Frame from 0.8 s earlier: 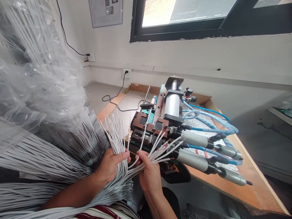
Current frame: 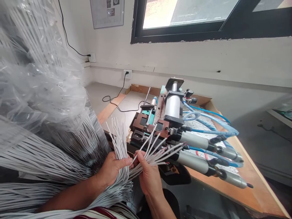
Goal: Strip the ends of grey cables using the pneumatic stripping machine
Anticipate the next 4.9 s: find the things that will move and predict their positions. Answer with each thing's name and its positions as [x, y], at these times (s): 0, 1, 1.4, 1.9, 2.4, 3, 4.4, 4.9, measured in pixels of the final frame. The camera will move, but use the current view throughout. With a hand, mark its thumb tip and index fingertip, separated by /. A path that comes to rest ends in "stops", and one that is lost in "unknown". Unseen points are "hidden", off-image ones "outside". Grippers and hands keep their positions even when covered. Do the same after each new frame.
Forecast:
bundle of grey cables: [120, 151] [114, 156] [124, 157] [122, 153] [123, 143] [125, 144] [123, 151] [123, 152]
small bunch of stripped grey cables: [154, 158] [143, 179] hidden hidden hidden hidden hidden hidden
left hand: [132, 159]/[131, 161] [124, 157]/[123, 159] [133, 159]/[132, 157] [130, 163]/[129, 164] [130, 148]/[130, 152] [132, 149]/[132, 154] [133, 159]/[133, 160] [132, 158]/[131, 157]
right hand: [139, 153]/[138, 154] [135, 180]/[139, 183] [114, 183]/[106, 196] [132, 164]/[129, 161] [144, 145]/[142, 147] [140, 150]/[137, 152] [138, 153]/[134, 156] [140, 151]/[137, 154]

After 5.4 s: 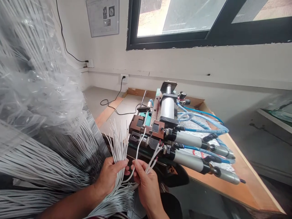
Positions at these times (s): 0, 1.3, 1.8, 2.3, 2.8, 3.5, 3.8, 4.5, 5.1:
left hand: [128, 161]/[129, 162] [132, 160]/[131, 162] [131, 158]/[131, 160] [130, 156]/[131, 157] [132, 158]/[132, 158] [132, 160]/[131, 160] [131, 157]/[132, 159] [130, 156]/[131, 157] [132, 162]/[130, 167]
right hand: [135, 161]/[133, 164] [135, 150]/[131, 150] [138, 153]/[136, 157] [138, 151]/[135, 153] [134, 148]/[131, 151] [134, 154]/[131, 153] [136, 156]/[134, 160] [136, 155]/[134, 157] [135, 150]/[132, 151]

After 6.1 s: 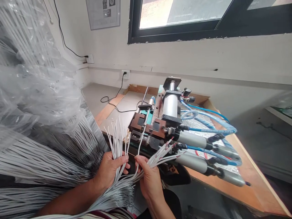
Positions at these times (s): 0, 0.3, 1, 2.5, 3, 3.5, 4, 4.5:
bundle of grey cables: [119, 155] [120, 154] [123, 154] [121, 160] [122, 165] [125, 169] [127, 170] [127, 173]
left hand: [128, 156]/[128, 156] [130, 155]/[130, 155] [131, 149]/[130, 148] [130, 152]/[128, 153] [131, 153]/[129, 154] [131, 148]/[130, 149] [128, 144]/[130, 145] [132, 146]/[132, 149]
right hand: [138, 155]/[137, 160] [128, 160]/[127, 163] [139, 146]/[136, 147] [136, 159]/[136, 163] [139, 153]/[138, 153] [132, 152]/[129, 151] [139, 148]/[139, 150] [131, 156]/[130, 155]

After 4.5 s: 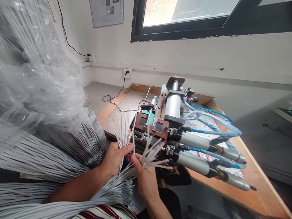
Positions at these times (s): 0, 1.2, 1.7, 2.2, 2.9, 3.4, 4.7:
bundle of grey cables: [129, 172] [131, 171] [131, 171] [132, 178] [134, 170] stops
left hand: [134, 145]/[134, 149] [128, 145]/[132, 146] [133, 157]/[133, 160] [130, 152]/[128, 153] [127, 145]/[134, 152] [137, 159]/[142, 165] [134, 156]/[134, 167]
right hand: [133, 155]/[132, 154] [141, 148]/[140, 149] [139, 152]/[137, 153] [138, 158]/[136, 159] [141, 148]/[140, 148] [137, 154]/[137, 153] [140, 152]/[140, 153]

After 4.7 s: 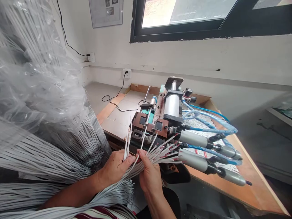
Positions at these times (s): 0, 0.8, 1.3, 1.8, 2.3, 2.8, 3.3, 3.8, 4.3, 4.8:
bundle of grey cables: [136, 168] [133, 175] [135, 168] [135, 168] [135, 168] [136, 172] [138, 171] [139, 172] [147, 178] [147, 177]
left hand: [134, 155]/[134, 166] [133, 151]/[134, 152] [120, 140]/[125, 141] [132, 158]/[135, 162] [119, 150]/[125, 148] [132, 167]/[130, 180] [130, 166]/[135, 167] [133, 165]/[137, 171] [142, 164]/[145, 172] [139, 161]/[142, 170]
right hand: [140, 150]/[140, 151] [133, 158]/[133, 158] [141, 148]/[142, 150] [137, 151]/[137, 150] [140, 147]/[140, 149] [138, 156]/[137, 155] [142, 153]/[140, 154] [145, 155]/[144, 156] [155, 162]/[154, 161] [153, 161]/[148, 160]

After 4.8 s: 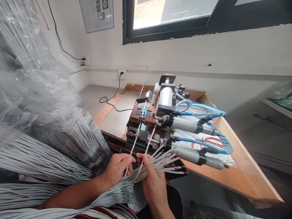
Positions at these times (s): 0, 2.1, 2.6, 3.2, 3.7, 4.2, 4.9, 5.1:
bundle of grey cables: [140, 172] [135, 148] [129, 150] [128, 169] [129, 174] [130, 173] stops
steel ruler: hidden hidden hidden [286, 158] [230, 160] [233, 159] [228, 160] [225, 159]
left hand: [133, 157]/[136, 166] [138, 153]/[134, 164] [133, 152]/[135, 159] [133, 179]/[127, 184] [135, 185]/[130, 189] [133, 181]/[128, 187] stops

